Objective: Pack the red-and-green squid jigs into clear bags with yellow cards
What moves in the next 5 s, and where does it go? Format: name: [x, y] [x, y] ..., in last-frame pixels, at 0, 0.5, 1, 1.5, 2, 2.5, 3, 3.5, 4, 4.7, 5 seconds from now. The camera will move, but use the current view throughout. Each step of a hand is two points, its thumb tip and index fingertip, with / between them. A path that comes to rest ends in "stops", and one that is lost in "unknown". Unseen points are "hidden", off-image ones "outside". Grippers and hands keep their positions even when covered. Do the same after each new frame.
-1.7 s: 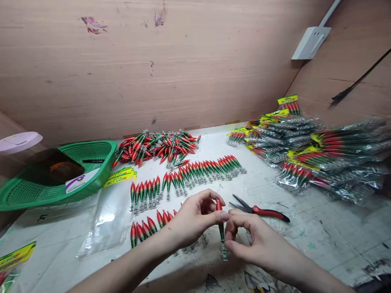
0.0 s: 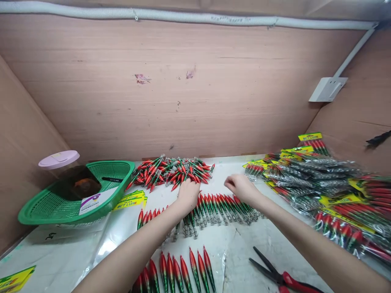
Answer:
red-and-green squid jig: hidden [185, 191] [188, 209] [192, 218] [203, 241] [227, 268] [215, 259] stops
red-and-green squid jig: hidden [215, 169] [214, 159] [211, 210] [211, 241] [239, 268] [222, 257] stops
red-and-green squid jig: hidden hidden hidden hidden hidden hidden hidden hidden [181, 159] [187, 150] [187, 151]
red-and-green squid jig: hidden hidden hidden hidden hidden hidden hidden [212, 175] [189, 156] [207, 149] [213, 149]
left hand: [205, 191]/[203, 186] [185, 185]/[187, 182] [184, 202]/[186, 197] [188, 213]/[184, 209] [197, 231]/[198, 217] [224, 253]/[226, 240] [202, 188]/[204, 182] [209, 171]/[208, 167] [186, 153]/[185, 152] [188, 150]/[186, 142] [185, 145]/[184, 142]
right hand: [222, 185]/[224, 187] [210, 164]/[212, 165] [209, 156]/[210, 155] [202, 196]/[207, 199] [203, 228]/[203, 227] [221, 252]/[226, 253] [212, 184]/[214, 183] [205, 168]/[205, 166] [189, 154]/[189, 152] [204, 146]/[205, 143] [212, 145]/[212, 143]

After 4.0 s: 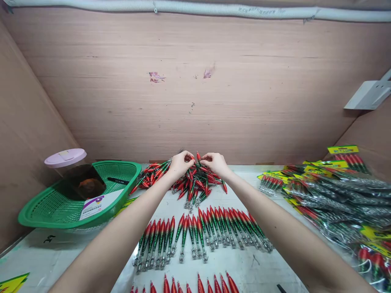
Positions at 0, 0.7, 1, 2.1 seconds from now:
red-and-green squid jig: [191, 165] [197, 156] [199, 157] [235, 260]
red-and-green squid jig: [199, 162] [219, 156] [226, 157] [263, 250]
left hand: [197, 159]/[195, 157] [199, 156]/[197, 147] [197, 150]/[195, 147] [236, 256]/[232, 222]
right hand: [199, 160]/[199, 158] [216, 152]/[217, 149] [225, 153]/[226, 149] [271, 255]/[263, 244]

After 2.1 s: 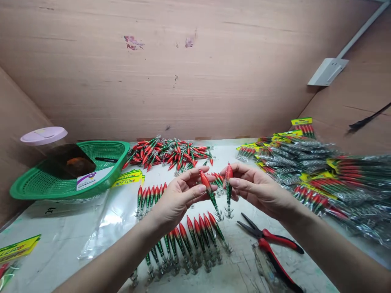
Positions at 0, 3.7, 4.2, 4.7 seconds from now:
red-and-black pliers: [264, 238] hidden hidden [269, 270]
red-and-green squid jig: [209, 190] [208, 233] [206, 231] [211, 230]
red-and-green squid jig: [229, 185] [220, 223] stops
left hand: [209, 187]/[208, 170] [217, 229]/[212, 220] [216, 228]/[212, 218] [214, 223]/[213, 210]

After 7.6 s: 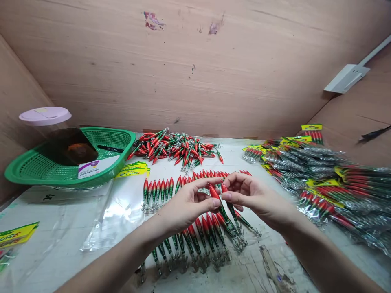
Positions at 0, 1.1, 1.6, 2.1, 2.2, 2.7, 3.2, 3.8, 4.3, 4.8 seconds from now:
red-and-black pliers: [296, 216] [296, 216] [296, 216] [296, 216] [296, 216] [296, 216] [296, 216] [296, 216] [296, 216] [322, 247]
red-and-green squid jig: [219, 203] [230, 215] stops
red-and-green squid jig: [229, 203] [239, 218] [237, 215] stops
red-and-green squid jig: hidden hidden hidden [216, 144] [216, 142] [239, 182] [260, 199] [247, 220] hidden hidden
red-and-green squid jig: [219, 155] [219, 155] [219, 155] [232, 148] [237, 146] [274, 185] [289, 201] [286, 216] [286, 223] [268, 217]
left hand: [226, 203]/[225, 183] [214, 190]/[214, 178] [207, 166]/[209, 164] [225, 148]/[223, 143] [222, 140]/[220, 137] [249, 177]/[244, 171] [272, 194]/[263, 184] [252, 216]/[255, 210] [302, 229]/[283, 210] [277, 206]/[263, 210]
right hand: [223, 196]/[226, 192] [230, 208]/[231, 209] [225, 159]/[226, 157] [227, 149]/[228, 147] [233, 146]/[233, 145] [277, 181]/[256, 171] [290, 196]/[272, 180] [280, 213]/[267, 200] [293, 218]/[287, 212] [322, 263]/[316, 260]

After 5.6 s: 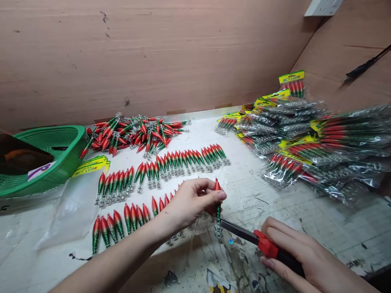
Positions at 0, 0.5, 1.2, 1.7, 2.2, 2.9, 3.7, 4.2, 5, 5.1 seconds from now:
red-and-black pliers: [265, 243] [262, 245] [278, 245] [259, 210] [248, 190] [251, 185] stops
red-and-green squid jig: [218, 204] [215, 206] [219, 194] [219, 198] [213, 192] stops
red-and-green squid jig: hidden hidden hidden hidden hidden hidden [152, 114] [158, 112] [218, 176] [219, 176]
red-and-green squid jig: hidden hidden hidden hidden hidden hidden [208, 117] [213, 120] [231, 176] [232, 179]
left hand: [229, 195]/[220, 200] [227, 195]/[217, 201] [224, 183]/[222, 185] [225, 185]/[222, 176] [172, 140]/[175, 135] [173, 129]/[175, 124] [157, 99]/[157, 95] [165, 95]/[166, 96] [218, 153]/[217, 153] [222, 155]/[219, 156]
right hand: [265, 257]/[269, 263] [263, 263]/[261, 265] [272, 250]/[280, 263] unknown

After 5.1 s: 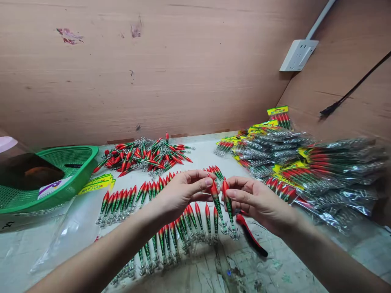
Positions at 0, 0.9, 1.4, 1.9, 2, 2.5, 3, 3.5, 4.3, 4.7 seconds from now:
red-and-green squid jig: [216, 199] [217, 220] [212, 216] stops
red-and-green squid jig: [228, 202] [227, 219] [218, 214] stops
red-and-green squid jig: hidden hidden hidden [179, 146] [173, 142] [168, 141] [201, 186] [230, 214] [222, 215] [222, 215]
red-and-green squid jig: hidden hidden hidden hidden [192, 144] [195, 140] [231, 186] [247, 206] [227, 214] [227, 214]
left hand: [216, 181]/[214, 180] [215, 203]/[215, 198] [185, 164]/[186, 158] [182, 148]/[182, 144] [176, 138]/[176, 136] [165, 134]/[163, 132] [197, 178]/[201, 168] [231, 204]/[232, 194] [170, 156]/[170, 154] [162, 153]/[157, 149]
right hand: [227, 193]/[225, 192] [223, 209]/[226, 212] [185, 157]/[186, 154] unknown

